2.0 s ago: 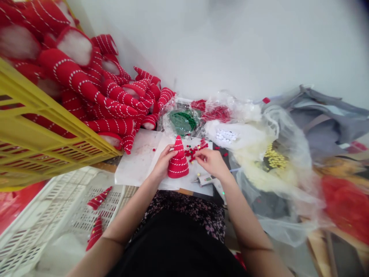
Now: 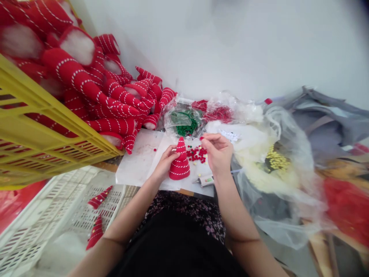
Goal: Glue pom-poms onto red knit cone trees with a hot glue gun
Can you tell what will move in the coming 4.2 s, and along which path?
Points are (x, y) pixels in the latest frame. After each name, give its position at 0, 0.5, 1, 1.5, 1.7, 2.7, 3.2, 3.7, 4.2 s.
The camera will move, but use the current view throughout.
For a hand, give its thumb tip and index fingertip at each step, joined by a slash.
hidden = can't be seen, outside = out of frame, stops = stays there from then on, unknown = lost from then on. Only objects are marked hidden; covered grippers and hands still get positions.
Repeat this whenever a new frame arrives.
right hand: (201, 140)/(202, 140) (183, 170)/(180, 173) (193, 147)/(189, 147) (186, 150)/(186, 149) (183, 151)/(184, 150) (187, 137)/(183, 138) (187, 137)/(186, 132) (185, 145)/(183, 141) (203, 162)/(199, 162)

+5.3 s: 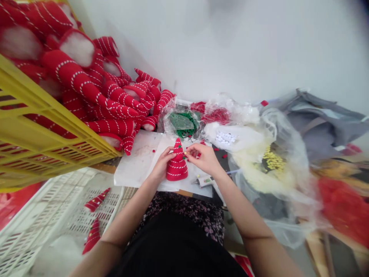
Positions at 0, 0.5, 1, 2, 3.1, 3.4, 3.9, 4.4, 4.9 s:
red knit cone tree with white stitching: (177, 163) (175, 163) (174, 163) (176, 163) (180, 163) (181, 163) (178, 164) (178, 170) (174, 174)
left hand: (177, 155)/(176, 150) (173, 153)/(172, 148) (169, 154)/(172, 147) (176, 154)/(174, 149) (180, 154)/(176, 150) (181, 154)/(178, 150) (178, 155)/(176, 149) (177, 158)/(175, 152) (173, 161)/(172, 153)
right hand: (187, 155)/(184, 155) (187, 156)/(187, 156) (183, 161)/(184, 161) (182, 163)/(184, 165) (225, 143)/(223, 143) (226, 143)/(225, 140) (210, 149)/(208, 146) (189, 167)/(188, 169) (213, 163)/(210, 166)

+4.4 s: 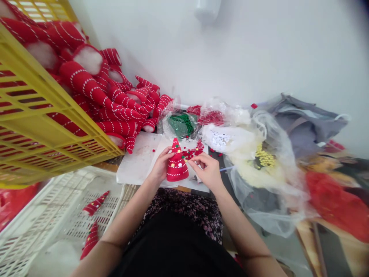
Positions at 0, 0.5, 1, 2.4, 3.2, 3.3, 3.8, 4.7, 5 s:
red knit cone tree with white stitching: (177, 164) (174, 165) hidden hidden (122, 194) stops
red knit cone tree with white stitching: hidden hidden hidden (163, 135) (173, 157) (172, 157) (170, 159) (178, 160) (181, 156)
white hot glue gun: (199, 178) (199, 178) (199, 178) (223, 163) (216, 164) (216, 164) (214, 164) (213, 166) (216, 164)
right hand: (187, 162)/(186, 164) (207, 156)/(206, 159) (223, 166)/(227, 176) (214, 172)/(214, 171) (207, 174)/(204, 175) (207, 174)/(204, 175) (208, 171)/(203, 178) (209, 173)/(203, 182) (211, 172)/(207, 178)

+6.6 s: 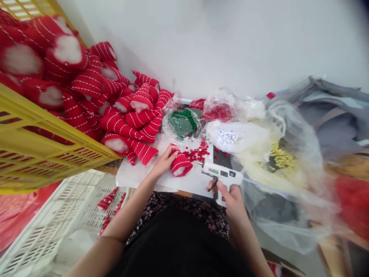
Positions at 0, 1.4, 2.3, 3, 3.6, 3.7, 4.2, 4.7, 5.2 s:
white hot glue gun: (223, 176) (209, 183) (209, 176) (214, 175) (217, 177) (214, 179) (203, 182) (208, 177) (209, 178)
left hand: (178, 153)/(178, 151) (177, 151)/(182, 150) (179, 153)/(177, 141) (175, 151)/(176, 143) (174, 150)/(174, 142) (176, 151)/(176, 142) (182, 152)/(181, 145) stops
right hand: (217, 180)/(211, 189) (205, 189)/(204, 194) (204, 182)/(202, 191) (209, 179)/(204, 189) (210, 182)/(208, 186) (208, 185)/(206, 186) (201, 189)/(200, 183) (204, 184)/(204, 177) (204, 184)/(205, 178)

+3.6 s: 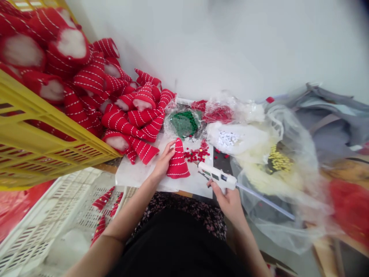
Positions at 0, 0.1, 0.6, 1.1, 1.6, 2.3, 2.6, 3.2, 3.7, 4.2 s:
white hot glue gun: (218, 177) (215, 179) (205, 182) (209, 177) (210, 179) (210, 174) (213, 174) (207, 172) (210, 169) (211, 172)
left hand: (176, 150)/(176, 142) (178, 150)/(177, 142) (183, 152)/(182, 145) (182, 152)/(182, 145) (180, 152)/(180, 145) (178, 152)/(179, 147) (178, 154)/(178, 147) stops
right hand: (212, 182)/(209, 186) (210, 185)/(207, 186) (202, 188)/(201, 183) (205, 184)/(205, 177) (206, 184)/(206, 178) (205, 180)/(204, 189) (207, 179)/(204, 182) (202, 178)/(202, 183) (204, 175)/(203, 178) (207, 177)/(207, 176)

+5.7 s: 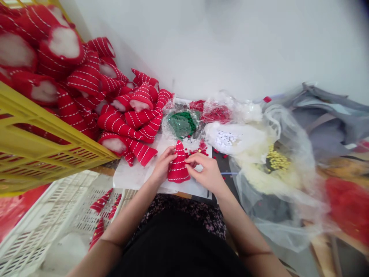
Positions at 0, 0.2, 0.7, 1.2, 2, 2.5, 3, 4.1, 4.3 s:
left hand: (177, 155)/(178, 148) (179, 156)/(178, 149) (174, 153)/(173, 148) (169, 152)/(169, 148) (168, 153)/(167, 148) (168, 152)/(168, 147) (170, 152)/(170, 147) stops
right hand: (188, 164)/(183, 164) (183, 164)/(175, 164) (184, 175)/(176, 172) (210, 161)/(206, 161) (227, 150)/(224, 149) (266, 155)/(272, 153) unknown

